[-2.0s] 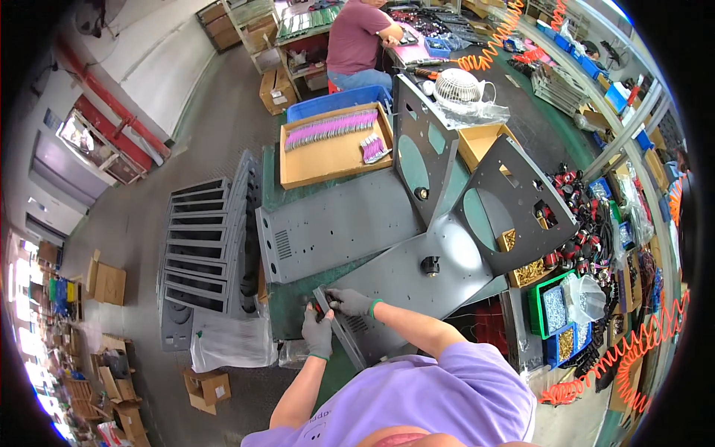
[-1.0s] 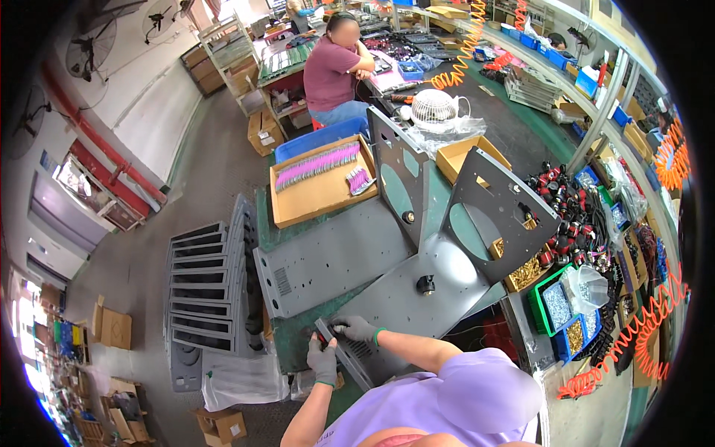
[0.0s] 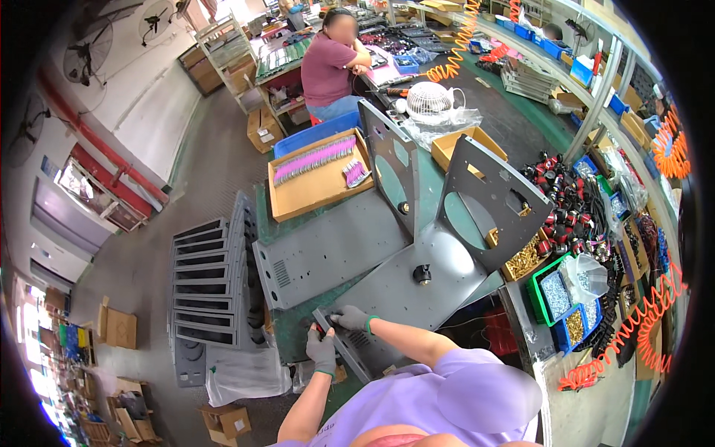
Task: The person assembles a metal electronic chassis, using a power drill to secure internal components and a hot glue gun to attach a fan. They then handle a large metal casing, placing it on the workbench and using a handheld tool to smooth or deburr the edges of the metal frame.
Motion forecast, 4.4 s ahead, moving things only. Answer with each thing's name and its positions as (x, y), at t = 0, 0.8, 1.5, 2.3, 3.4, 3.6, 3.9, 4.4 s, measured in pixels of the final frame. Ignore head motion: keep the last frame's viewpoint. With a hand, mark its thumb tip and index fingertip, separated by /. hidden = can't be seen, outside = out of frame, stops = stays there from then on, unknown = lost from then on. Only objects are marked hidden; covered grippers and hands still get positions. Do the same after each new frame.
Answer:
black knob with brass stem: (421, 274) (421, 274) (411, 275) (380, 328) (375, 334) (370, 336) (368, 342) (364, 350)
black retaining ring: hidden hidden hidden hidden hidden (392, 328) (388, 333) (375, 342)
left hand: (333, 329)/(316, 322) (330, 331)/(313, 324) (330, 327)/(307, 316) (383, 340)/(374, 317) (384, 341)/(370, 325) (379, 342)/(364, 325) (376, 348)/(361, 332) (371, 355)/(356, 339)
right hand: (330, 316)/(333, 316) (337, 310)/(338, 309) (404, 284)/(413, 266) (383, 332)/(380, 321) (376, 326)/(380, 320) (386, 326)/(380, 314) (378, 334)/(372, 322) (369, 345)/(362, 339)

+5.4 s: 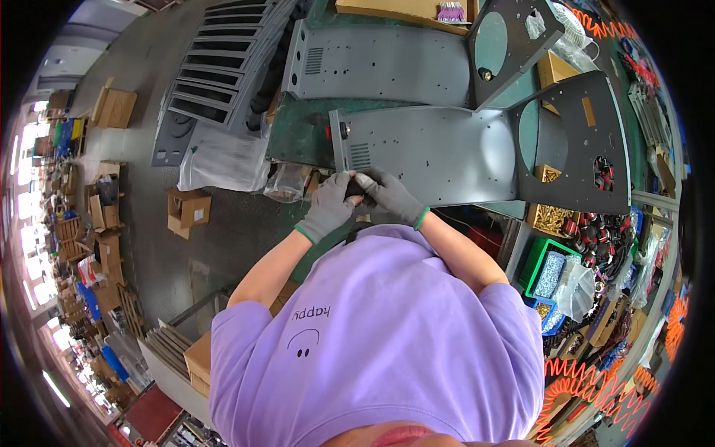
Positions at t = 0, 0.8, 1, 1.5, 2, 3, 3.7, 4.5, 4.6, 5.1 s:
black knob with brass stem: (353, 188) (345, 196) (344, 192) (348, 195) (320, 201) (334, 215) hidden hidden hidden hidden
left hand: (359, 197)/(352, 172) (348, 205)/(342, 181) (348, 202)/(342, 177) (348, 204)/(346, 179) (326, 210)/(321, 191) (346, 214)/(330, 208) (351, 213)/(334, 205) stops
right hand: (359, 179)/(355, 178) (351, 185)/(350, 186) (352, 183)/(350, 180) (347, 190)/(349, 179) (361, 182)/(357, 187) (356, 198)/(353, 198) (352, 203)/(352, 185) (361, 197)/(357, 190) stops

